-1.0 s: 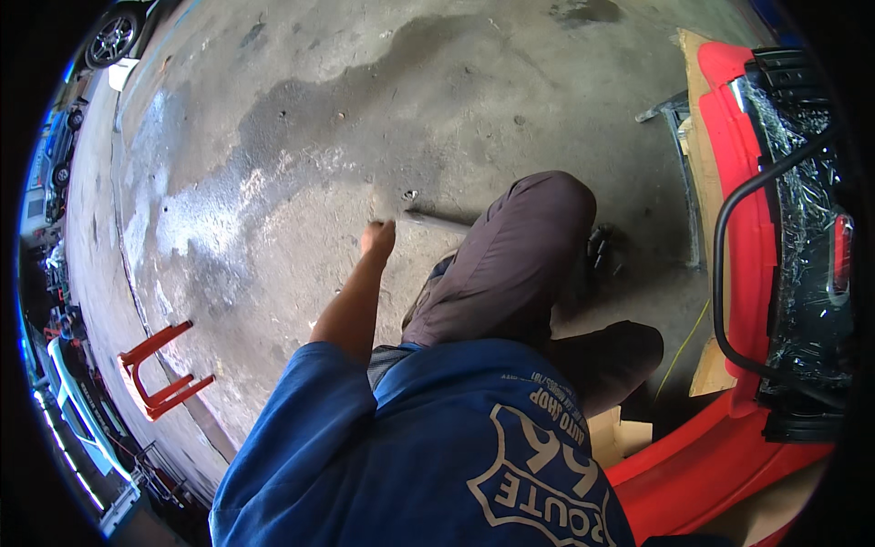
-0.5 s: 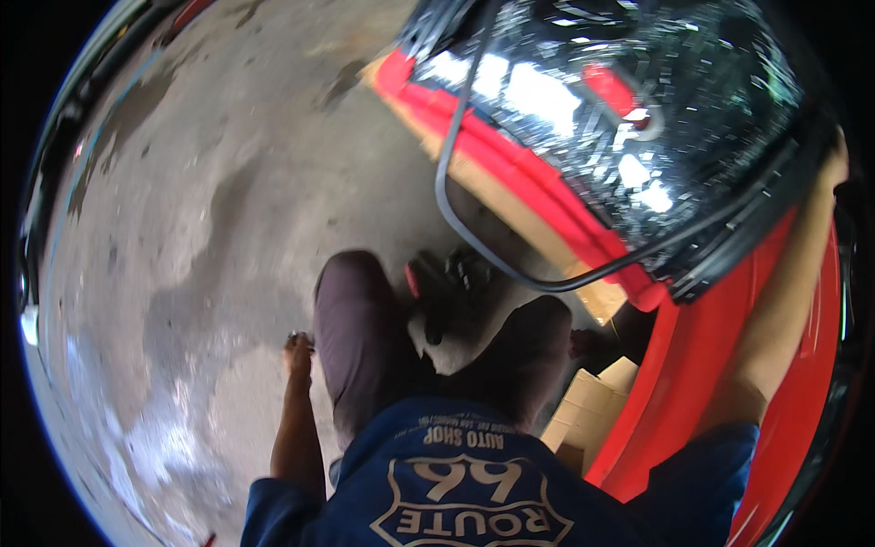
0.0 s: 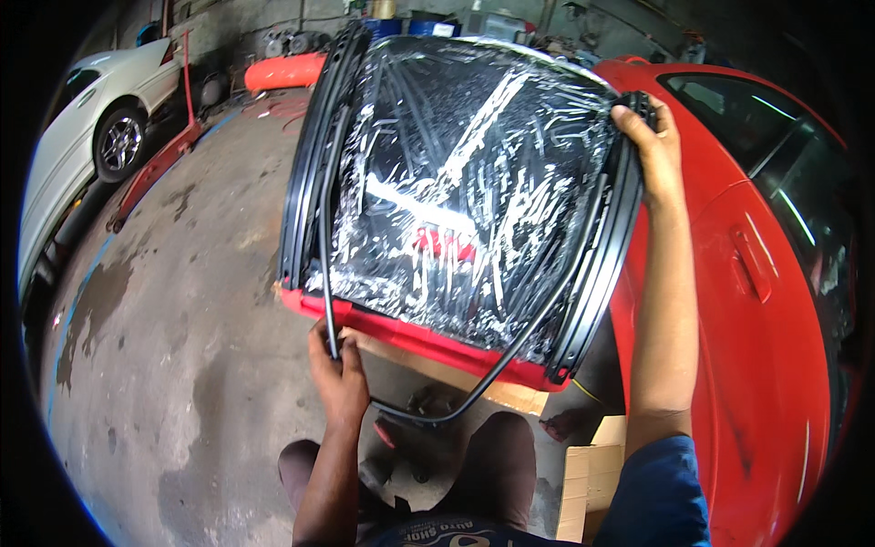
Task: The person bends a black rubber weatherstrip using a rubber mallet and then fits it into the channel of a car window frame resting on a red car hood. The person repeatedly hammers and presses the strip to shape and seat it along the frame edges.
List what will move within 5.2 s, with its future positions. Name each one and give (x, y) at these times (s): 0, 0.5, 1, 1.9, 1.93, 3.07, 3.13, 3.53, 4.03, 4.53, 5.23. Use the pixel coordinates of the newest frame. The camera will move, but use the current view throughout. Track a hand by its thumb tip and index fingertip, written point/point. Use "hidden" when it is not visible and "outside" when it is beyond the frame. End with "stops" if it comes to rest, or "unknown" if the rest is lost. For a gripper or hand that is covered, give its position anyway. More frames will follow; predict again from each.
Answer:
black window frame with side rails: (465, 219) (472, 210) (460, 212) (494, 158) (486, 160) (478, 120) (477, 121) (483, 137) (482, 129) (473, 121) (487, 119)
curved black rubber strip: (427, 421) (403, 461) (391, 470) (373, 478) (377, 481) (429, 488) (425, 488) (391, 476) (338, 457) (329, 434) (333, 427)
left hand: (348, 336)/(334, 319) (344, 351)/(345, 345) (345, 381)/(341, 385) (461, 267)/(431, 289) (450, 277)/(419, 305) (355, 107)/(333, 84) (354, 108)/(335, 85) (350, 115)/(328, 97) (341, 108)/(315, 97) (348, 107)/(303, 85) (365, 91)/(343, 71)
right hand: (615, 107)/(631, 95) (621, 106)/(633, 93) (611, 158)/(638, 127) (629, 177)/(629, 136) (627, 174)/(628, 133) (618, 170)/(619, 147) (618, 172)/(621, 151) (603, 172)/(608, 155) (601, 154)/(600, 131) (612, 163)/(603, 146) (611, 159)/(606, 142)

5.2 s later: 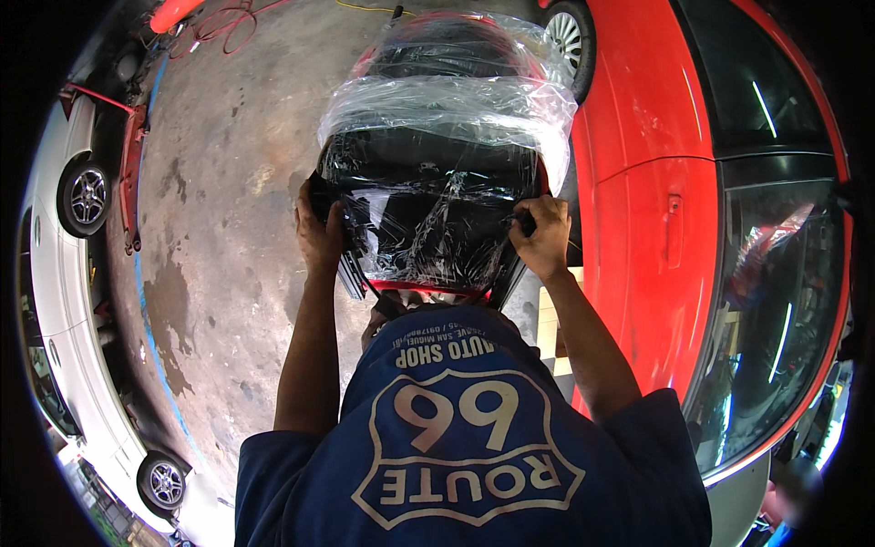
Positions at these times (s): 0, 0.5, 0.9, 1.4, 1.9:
right hand: (520, 225)/(520, 209) (518, 224)/(520, 215) (516, 223)/(520, 214) (517, 229)/(559, 203) (520, 245)/(548, 222)

